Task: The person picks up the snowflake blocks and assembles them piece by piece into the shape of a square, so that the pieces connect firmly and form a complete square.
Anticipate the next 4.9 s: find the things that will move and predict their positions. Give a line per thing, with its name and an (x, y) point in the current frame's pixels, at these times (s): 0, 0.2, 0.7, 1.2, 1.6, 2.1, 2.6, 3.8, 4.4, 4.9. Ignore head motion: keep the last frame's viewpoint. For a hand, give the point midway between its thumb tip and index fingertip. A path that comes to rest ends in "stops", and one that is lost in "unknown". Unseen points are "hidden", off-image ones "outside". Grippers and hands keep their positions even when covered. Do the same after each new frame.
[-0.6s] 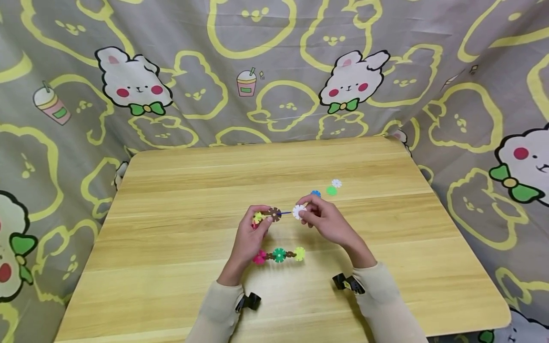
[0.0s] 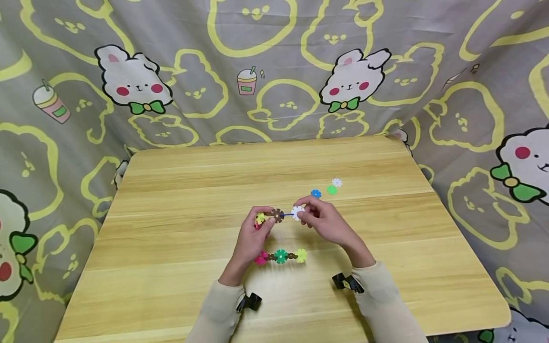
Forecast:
multicolored snowflake block assembly: (276, 238) (276, 238) (277, 237) (279, 229) (284, 234) (288, 237) (278, 230) (281, 234) stops
white snowflake block: (298, 212) (298, 212) (296, 211) (297, 203) (291, 203) (281, 209) (252, 200) (256, 203) (259, 204) (263, 205)
blue snowflake block: (316, 193) (316, 193) (316, 193) (316, 193) (316, 193) (316, 193) (316, 193) (315, 191) (288, 197) (277, 204)
left hand: (274, 215) (275, 214) (275, 214) (271, 209) (276, 205) (281, 211) (252, 202) (257, 205) (260, 206) (263, 207)
right hand: (296, 212) (295, 212) (294, 210) (300, 202) (296, 203) (290, 205) (329, 189) (315, 192) (287, 200) (276, 208)

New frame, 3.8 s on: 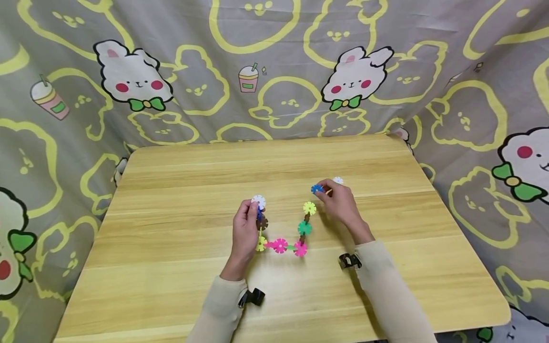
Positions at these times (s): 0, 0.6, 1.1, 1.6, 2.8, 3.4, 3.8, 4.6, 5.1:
white snowflake block: (258, 202) (261, 203) (265, 204) (269, 207) (259, 206) (261, 207) stops
blue snowflake block: (317, 190) (291, 196) (280, 203) (277, 206) (269, 206) (271, 208) (273, 210) stops
light green snowflake block: (333, 188) (333, 188) (333, 188) (333, 188) (333, 188) (332, 188) (333, 195) (336, 198) (303, 204)
right hand: (317, 190) (289, 199) (279, 207) (279, 209) (325, 187) (334, 189) (333, 197) (335, 200) (302, 203)

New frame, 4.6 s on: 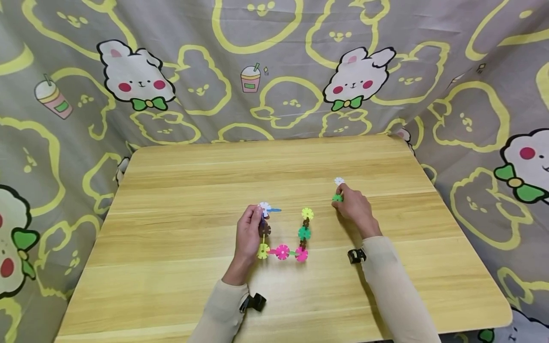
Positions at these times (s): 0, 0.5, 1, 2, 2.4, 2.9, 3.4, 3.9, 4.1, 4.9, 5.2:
white snowflake block: (265, 209) (266, 208) (269, 209) (271, 209) (270, 208) (266, 214) (265, 216) (258, 216) stops
blue snowflake block: (274, 210) (276, 210) (279, 211) (280, 211) (279, 209) (276, 211) (272, 213) (264, 212) (264, 213) (265, 216) (267, 217)
light green snowflake block: (337, 198) (305, 204) (292, 210) (292, 209) (290, 207) (286, 208) (282, 209) (273, 207) (274, 207) (274, 212) (276, 212)
left hand: (263, 212) (265, 212) (266, 212) (270, 211) (270, 211) (274, 206) (279, 210) (270, 208) (270, 208) (271, 212) (273, 212)
right hand: (337, 200) (303, 203) (290, 210) (290, 211) (288, 209) (289, 207) (291, 206) (339, 177) (341, 179) (340, 184) (336, 188)

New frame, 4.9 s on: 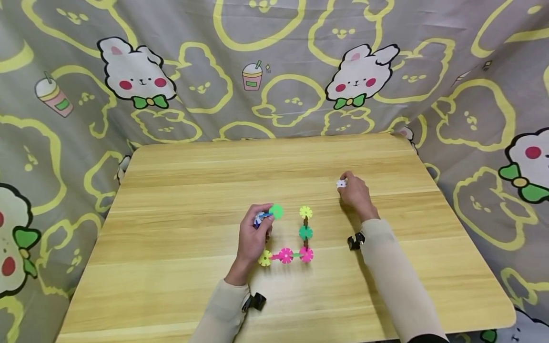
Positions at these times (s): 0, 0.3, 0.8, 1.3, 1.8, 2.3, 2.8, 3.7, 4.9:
white snowflake block: (341, 183) (339, 187) (307, 198) (297, 210) stops
right hand: (342, 183) (338, 187) (308, 198) (297, 213) (295, 216) (295, 217) (293, 219) (313, 201) (310, 210)

